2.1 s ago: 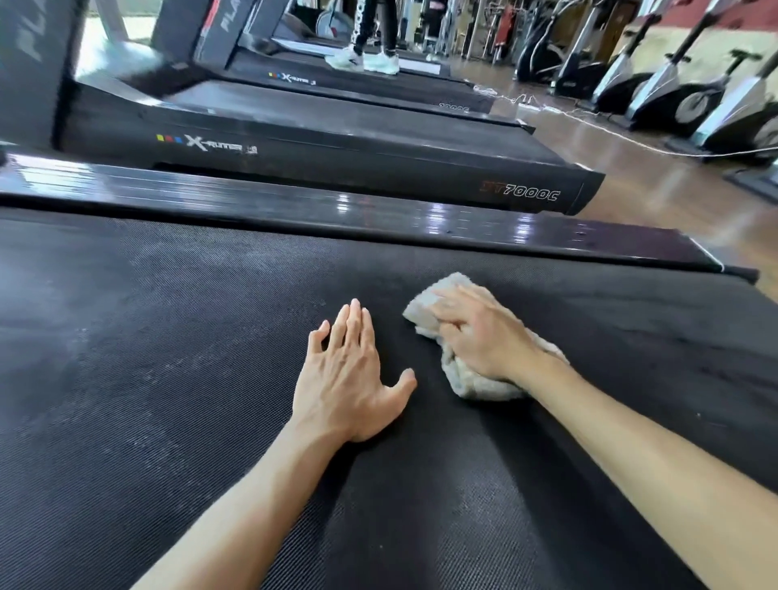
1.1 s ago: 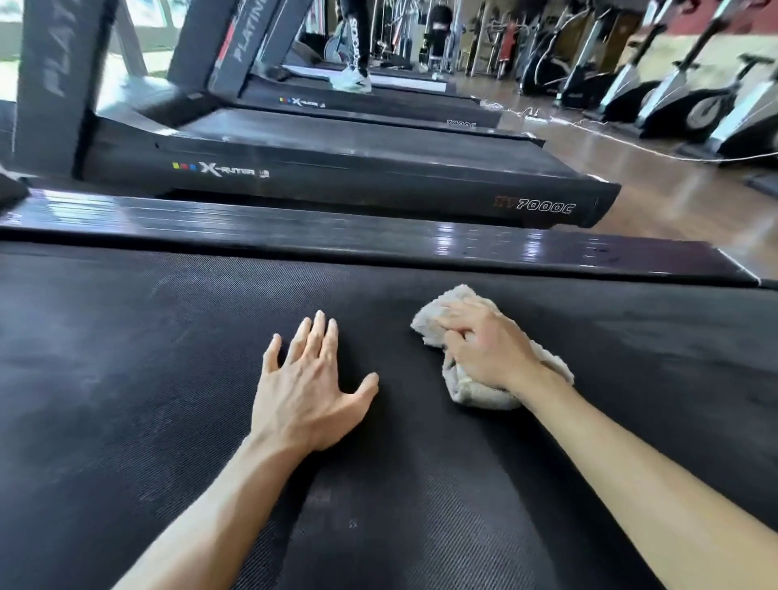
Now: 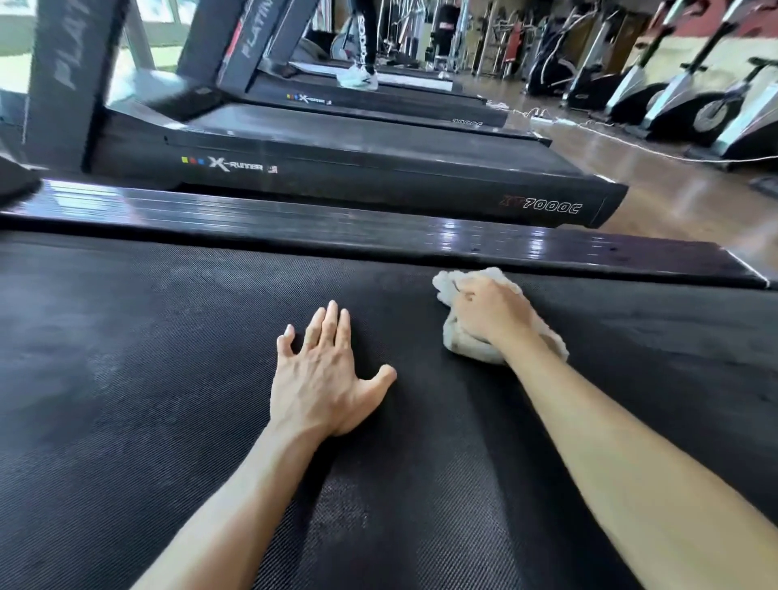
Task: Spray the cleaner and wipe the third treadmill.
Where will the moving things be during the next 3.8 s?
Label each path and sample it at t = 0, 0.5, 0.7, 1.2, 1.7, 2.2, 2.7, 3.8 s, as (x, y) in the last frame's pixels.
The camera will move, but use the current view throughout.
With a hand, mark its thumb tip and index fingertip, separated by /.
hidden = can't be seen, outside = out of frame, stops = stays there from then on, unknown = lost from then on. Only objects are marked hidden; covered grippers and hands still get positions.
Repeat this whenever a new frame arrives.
light grey cleaning cloth: (494, 317) (505, 320) (453, 330) (502, 334) (554, 342) (577, 357) (604, 364) (620, 337)
left hand: (390, 362)/(343, 304) (391, 363)/(344, 304) (393, 363)/(346, 303) (408, 366)/(371, 304) (491, 381)/(450, 315) stops
right hand: (465, 293)/(455, 296) (461, 283)/(457, 300) (422, 317)/(409, 322) (474, 319)/(457, 328) (523, 325)/(504, 325) (541, 339)/(518, 342) (568, 346)/(541, 344) (588, 303)/(576, 323)

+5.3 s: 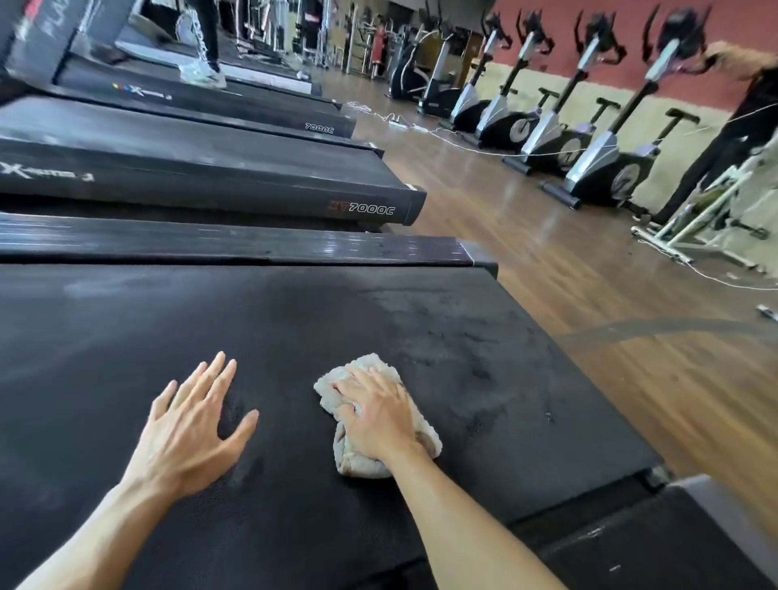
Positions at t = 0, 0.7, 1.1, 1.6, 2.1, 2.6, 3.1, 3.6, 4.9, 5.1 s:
light grey cleaning cloth: (374, 417) (426, 494) (424, 491) (450, 466) (521, 454) (486, 434) (474, 428) (472, 422) (505, 456) (472, 412)
left hand: (252, 411)/(230, 357) (393, 530)/(338, 411) (399, 476)/(354, 389) (430, 416)/(388, 360) (458, 458)/(410, 406) (403, 445)/(371, 399) (405, 446)/(371, 401) (403, 445)/(370, 402) stops
right hand: (346, 404)/(336, 400) (423, 504)/(381, 475) (418, 509)/(373, 462) (431, 453)/(403, 421) (503, 440)/(482, 420) (469, 419)/(436, 402) (455, 409)/(431, 405) (449, 399)/(439, 413) (488, 447)/(456, 425) (450, 394)/(437, 396)

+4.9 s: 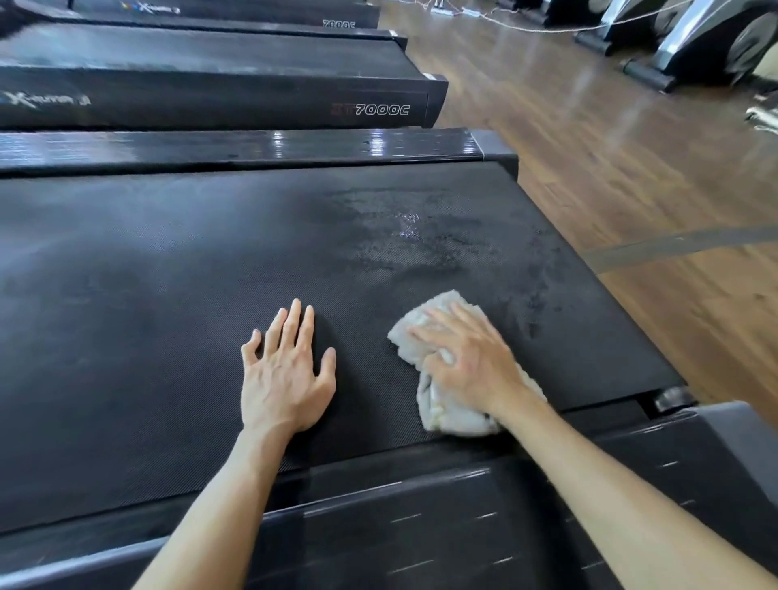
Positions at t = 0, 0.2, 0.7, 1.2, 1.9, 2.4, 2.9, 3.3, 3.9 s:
light grey cleaning cloth: (462, 366) (432, 318) (458, 323) (511, 321) (490, 346) (494, 343) (488, 337) (532, 313) (493, 335)
left hand: (329, 347)/(308, 305) (329, 346)/(308, 305) (330, 348)/(308, 306) (412, 344)/(394, 302) (409, 347)/(392, 308) stops
right hand: (437, 355)/(413, 333) (404, 298)/(395, 302) (429, 302)/(417, 296) (486, 296)/(470, 285) (468, 337)/(444, 325) (468, 338)/(446, 323) (463, 320)/(446, 304) (506, 281)/(491, 277) (469, 316)/(445, 306)

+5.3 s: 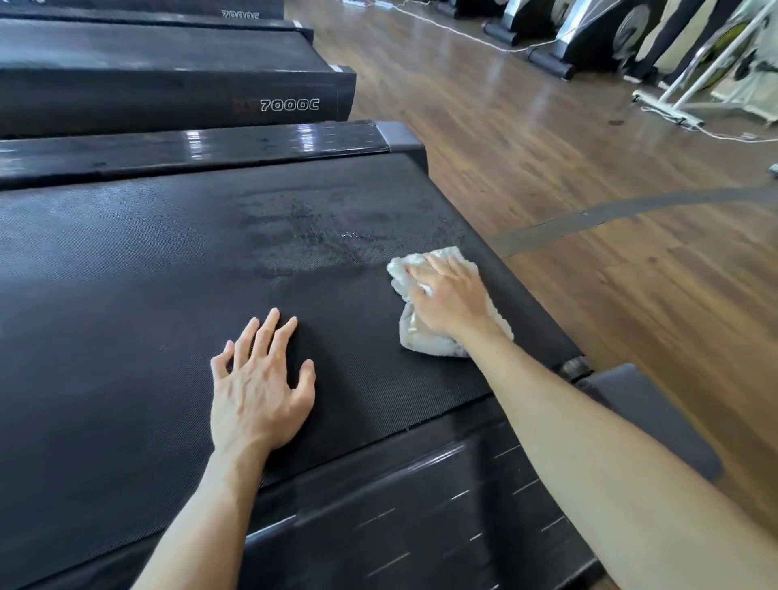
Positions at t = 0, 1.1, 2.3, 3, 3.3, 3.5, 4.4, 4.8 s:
light grey cleaning cloth: (446, 303) (432, 300) (506, 345) (488, 298) (494, 348) (482, 299) (451, 307) (402, 321)
right hand: (413, 273)/(407, 284) (413, 296)/(405, 287) (486, 307)/(484, 305) (480, 265)/(474, 268) (471, 315)/(457, 303) (469, 265)/(462, 269) (431, 289)/(417, 281) (377, 307)/(358, 315)

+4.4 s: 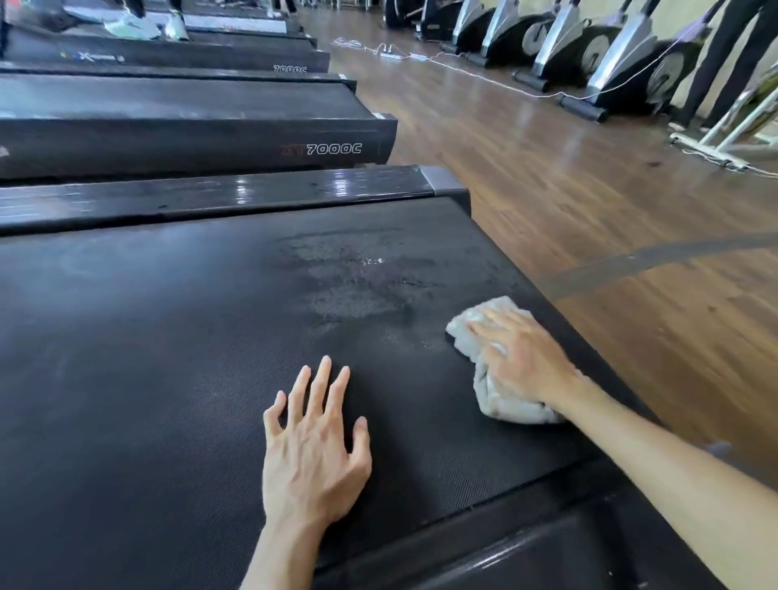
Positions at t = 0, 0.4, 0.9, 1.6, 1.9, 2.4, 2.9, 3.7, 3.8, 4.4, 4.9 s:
light grey cleaning cloth: (509, 362) (456, 375) (440, 366) (443, 325) (388, 348) (380, 356) (376, 352) (364, 319) (362, 349) (458, 344) (488, 335)
left hand: (359, 420)/(344, 374) (362, 419)/(345, 367) (262, 378)/(239, 332) (262, 377)/(240, 332) (261, 378)/(239, 331) (262, 378)/(239, 333) (262, 377)/(240, 331) (263, 377)/(241, 330) (262, 376)/(240, 329) (359, 328)/(333, 284) (362, 333)/(327, 293)
right hand: (488, 343)/(470, 332) (430, 360)/(408, 366) (392, 339)/(388, 349) (409, 297)/(413, 300) (347, 333)/(341, 336) (339, 344)/(333, 352) (338, 341)/(330, 347) (331, 298)/(331, 312) (327, 335)/(323, 345) (426, 326)/(416, 333) (452, 314)/(437, 308)

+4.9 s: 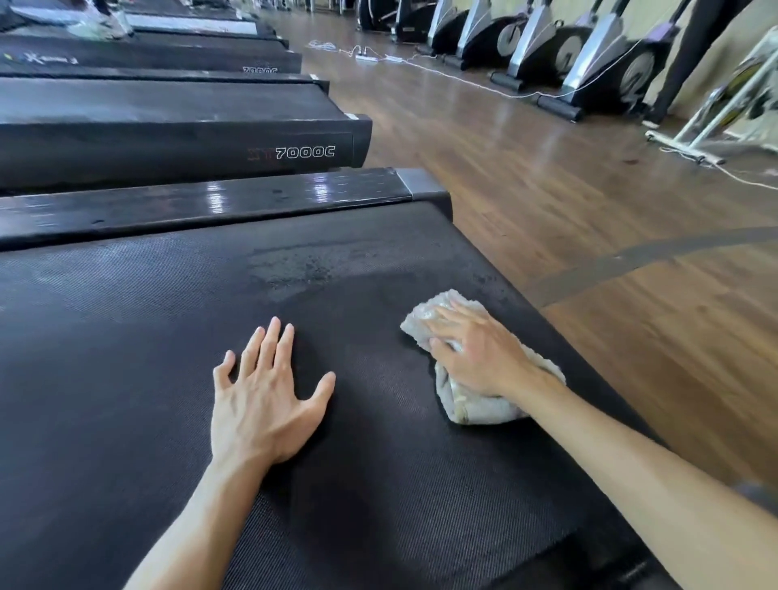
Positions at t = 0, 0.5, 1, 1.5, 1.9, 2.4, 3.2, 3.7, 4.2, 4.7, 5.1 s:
light grey cleaning cloth: (478, 360) (489, 356) (500, 349) (507, 353) (482, 347) (494, 350) (461, 300) (461, 297) (462, 300) (488, 377) (476, 352)
left hand: (329, 370)/(287, 320) (328, 369)/(287, 318) (329, 370)/(286, 320) (328, 369)/(286, 321) (330, 370)/(288, 319) (329, 370)/(287, 319) (329, 369)/(288, 319) (330, 370)/(289, 320) (328, 370)/(286, 318) (330, 368)/(288, 321) (311, 355)/(276, 305)
right hand: (435, 338)/(419, 330) (448, 331)/(434, 326) (462, 328)/(451, 336) (470, 328)/(462, 332) (442, 323)/(431, 320) (454, 326)/(438, 314) (423, 268)/(420, 282) (429, 267)/(421, 277) (426, 271)/(422, 278) (444, 351)/(434, 335) (427, 323)/(419, 318)

